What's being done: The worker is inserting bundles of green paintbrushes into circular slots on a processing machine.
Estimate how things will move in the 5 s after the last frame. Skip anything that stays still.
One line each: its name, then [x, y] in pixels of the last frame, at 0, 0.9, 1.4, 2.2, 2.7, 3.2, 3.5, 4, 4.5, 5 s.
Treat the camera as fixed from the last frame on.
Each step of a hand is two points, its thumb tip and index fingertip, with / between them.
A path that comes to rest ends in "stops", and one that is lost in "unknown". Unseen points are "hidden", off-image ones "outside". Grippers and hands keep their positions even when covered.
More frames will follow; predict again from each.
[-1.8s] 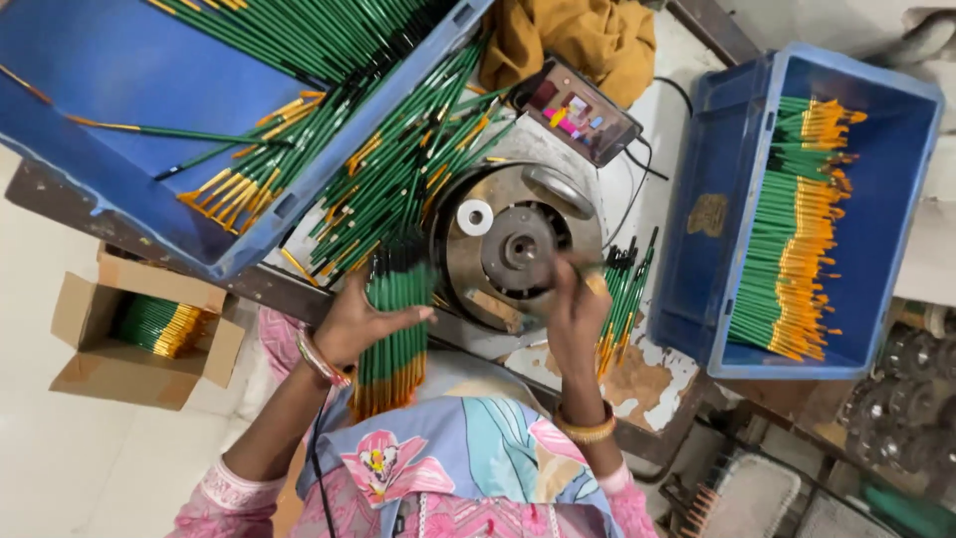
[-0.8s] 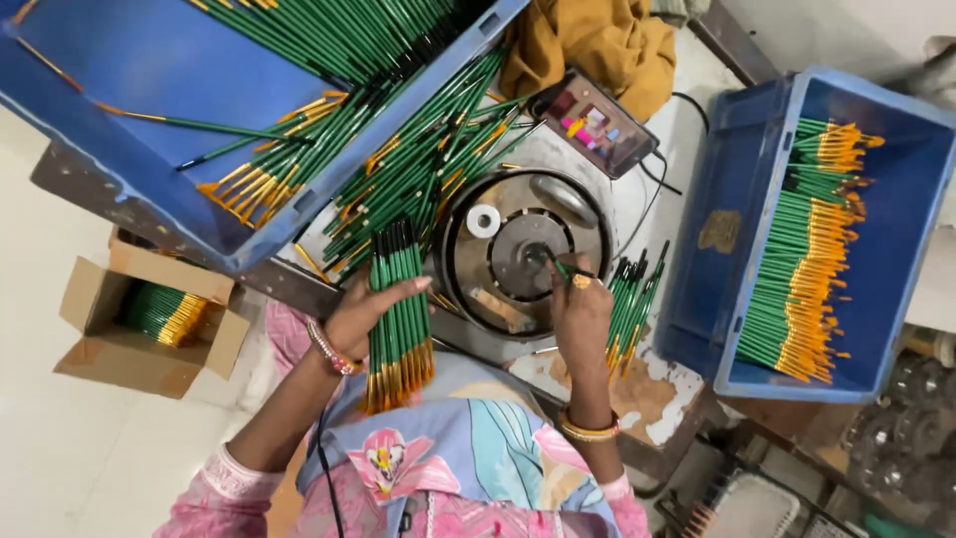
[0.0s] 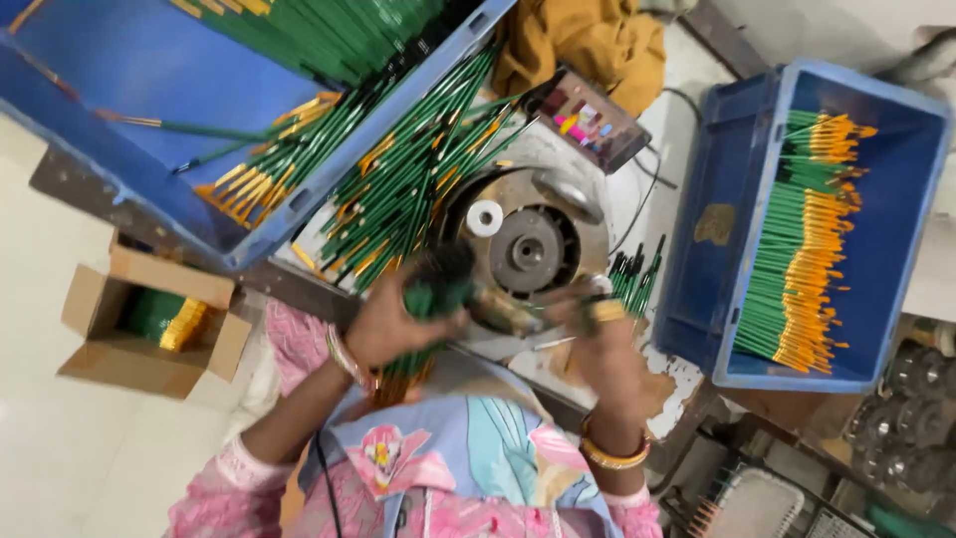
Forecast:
large bundle of green paintbrushes: [420, 317] [400, 311] [432, 314] [400, 311] [418, 314] [405, 312] [400, 308] [406, 319] [406, 303] [401, 305]
small bunch of green paintbrushes: [589, 314] [559, 257] [536, 317] [564, 261] [584, 307] [633, 293] [567, 256] [571, 262] [670, 278] [566, 261]
left hand: [460, 314]/[446, 263] [426, 289]/[420, 267] [463, 326]/[451, 264] [426, 284]/[420, 272] [451, 320]/[437, 266] [428, 283]/[424, 263] [427, 287]/[419, 268] [433, 307]/[423, 269] [441, 295]/[432, 257] [425, 283]/[421, 266]
right hand: [552, 308]/[548, 299] [551, 259]/[557, 249] [524, 312]/[533, 301] [555, 267]/[565, 260] [544, 296]/[548, 275] [611, 282]/[612, 273] [558, 263]/[564, 252] [562, 256]/[568, 243] [631, 279]/[629, 278] [560, 267]/[565, 249]

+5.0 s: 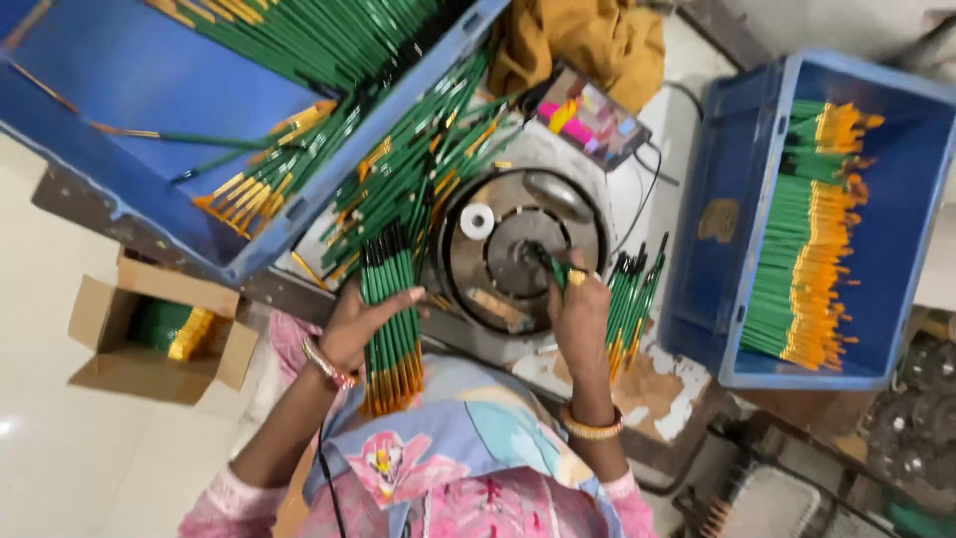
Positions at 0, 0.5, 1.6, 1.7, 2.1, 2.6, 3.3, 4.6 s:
large bundle of green paintbrushes: [391, 320] [401, 327] [406, 322] [391, 327] [403, 344] [343, 338] [379, 295] [367, 349]
small bunch of green paintbrushes: [556, 269] [572, 263] [529, 306] [537, 306] [501, 334] [590, 291] [543, 262] [694, 304]
left hand: [414, 297]/[411, 280] [429, 319]/[421, 282] [433, 313]/[429, 289] [420, 314]/[418, 288] [432, 353]/[433, 310] [373, 325]/[368, 297] [398, 313]/[368, 268] [397, 336]/[403, 305]
right hand: [549, 275]/[554, 257] [549, 268]/[554, 257] [512, 317]/[511, 293] [515, 317]/[512, 292] [486, 340]/[485, 318] [594, 295]/[596, 290] [543, 268]/[553, 249] [651, 286]/[645, 287]

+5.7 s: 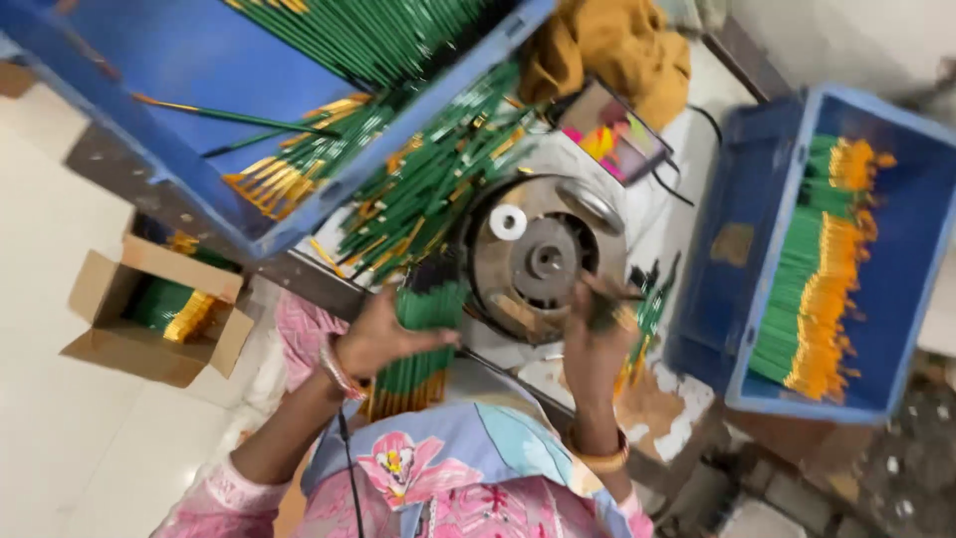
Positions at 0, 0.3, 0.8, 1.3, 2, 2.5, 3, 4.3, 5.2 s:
large bundle of green paintbrushes: [420, 332] [433, 321] [412, 320] [412, 316] [415, 328] [408, 313] [453, 300] [436, 303] [434, 298]
small bunch of green paintbrushes: [605, 311] [613, 329] [572, 279] [566, 267] [667, 338] [570, 268] [623, 303] [590, 275] [600, 255]
left hand: [449, 330]/[448, 294] [467, 320]/[460, 279] [434, 293]/[431, 276] [439, 305]/[435, 284] [437, 288]/[440, 275] [433, 293]/[429, 280] [473, 329]/[462, 269] [468, 315]/[460, 277] [468, 284]/[452, 245]
right hand: [577, 293]/[586, 284] [578, 315]/[582, 307] [567, 287]/[576, 263] [559, 275]/[575, 252] [623, 299]/[632, 297] [560, 275]/[577, 260] [584, 280]/[583, 277] [568, 262]/[573, 253] [586, 244]/[613, 266]

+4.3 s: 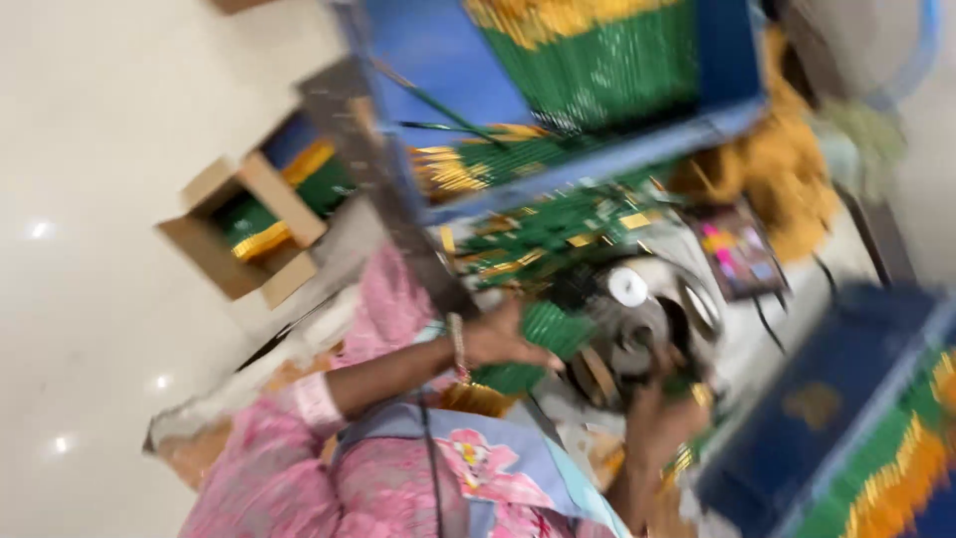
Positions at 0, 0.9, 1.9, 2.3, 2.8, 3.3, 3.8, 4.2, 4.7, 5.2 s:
large bundle of green paintbrushes: [530, 341] [533, 336] [555, 361] [529, 326] [508, 332] [511, 351] [532, 354] [508, 326] [482, 323] [505, 328]
small bunch of green paintbrushes: [680, 381] [689, 368] [628, 390] [721, 389] [663, 353] [686, 396] [668, 385] [821, 423] [653, 442] [813, 491]
left hand: [558, 365]/[559, 328] [573, 338]/[569, 299] [562, 393]/[579, 342] [568, 336]/[572, 296] [548, 330]/[546, 295] [536, 362]/[539, 334] [548, 383]/[555, 348] [530, 338]/[533, 311] [506, 319]/[506, 298] [529, 320]/[534, 297]
right hand: [663, 360]/[671, 355] [686, 352]/[701, 382] [619, 391]/[627, 389] [690, 366]/[703, 377] [651, 337]/[676, 348] [651, 371]/[643, 389] [621, 358]/[615, 372] [774, 391]/[755, 391] [624, 418]/[613, 418] [803, 472]/[834, 462]

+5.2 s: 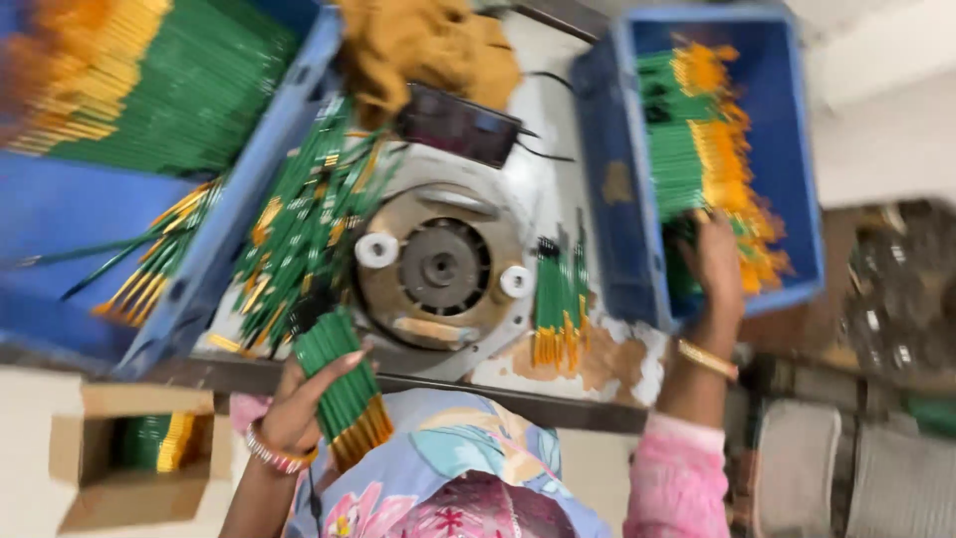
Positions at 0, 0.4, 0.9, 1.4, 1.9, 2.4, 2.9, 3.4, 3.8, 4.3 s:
large bundle of green paintbrushes: [341, 381] [378, 368] [332, 377] [334, 379] [354, 361] [335, 375] [331, 378] [352, 370] [341, 381] [340, 373]
small bunch of green paintbrushes: hidden hidden [544, 294] [479, 279] [484, 314] [514, 288] [474, 282] [444, 336] [515, 296] [479, 284]
left hand: [352, 357]/[346, 330] [408, 380]/[397, 340] [351, 358]/[350, 338] [354, 355]/[346, 343] [390, 380]/[378, 338] [357, 355]/[351, 348] [350, 351]/[342, 341] [388, 387]/[374, 349] [363, 360]/[360, 346] [361, 352]/[355, 341]
right hand: [683, 239]/[694, 212] [495, 317]/[487, 302] [549, 288]/[548, 287] [464, 277]/[472, 277] [465, 302]/[458, 290] [501, 288]/[503, 284] [463, 279]/[470, 275] [446, 333]/[442, 319] [511, 295]/[508, 286] [471, 286]/[476, 273]

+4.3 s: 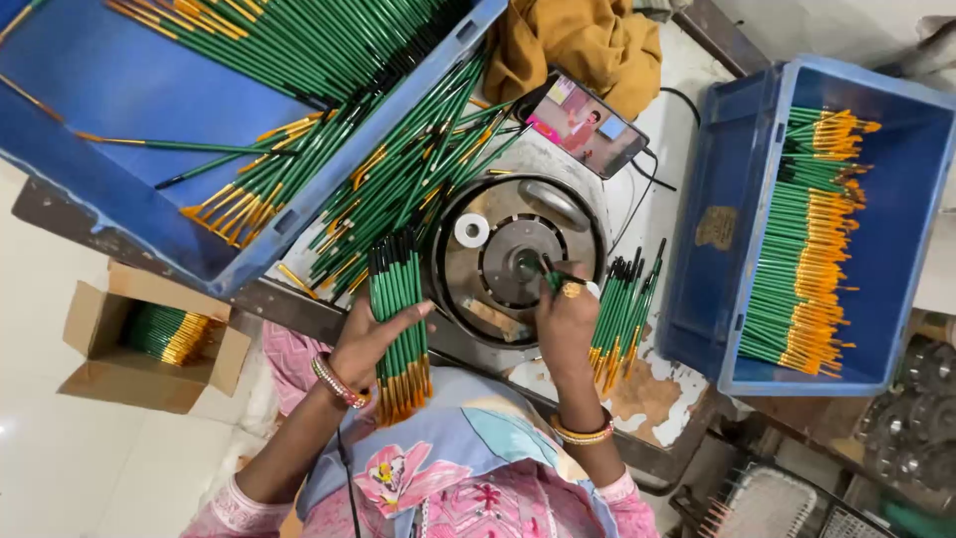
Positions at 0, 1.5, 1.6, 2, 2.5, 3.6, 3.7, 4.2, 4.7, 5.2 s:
large bundle of green paintbrushes: [399, 326] [403, 330] [398, 332] [440, 348] [419, 323] [417, 323] [410, 323] [406, 320] [424, 329] [415, 326]
small bunch of green paintbrushes: [556, 278] [548, 275] [549, 268] [499, 350] [564, 269] [612, 339] [631, 315] [542, 267] [557, 333] [552, 274]
left hand: [424, 311]/[419, 299] [424, 318]/[424, 305] [422, 324]/[423, 307] [460, 375]/[467, 338] [451, 325]/[448, 303] [451, 335]/[448, 316] [445, 321]/[440, 306] [428, 310]/[429, 291] [452, 350]/[453, 330] [445, 324]/[443, 306]
right hand: [547, 277]/[557, 266] [543, 276]/[548, 261] [546, 275]/[550, 259] [479, 361]/[496, 335] [567, 282]/[573, 259] [559, 340]/[559, 325] [587, 306]/[589, 293] [540, 277]/[549, 263] [533, 319]/[541, 303] [559, 289]/[565, 267]

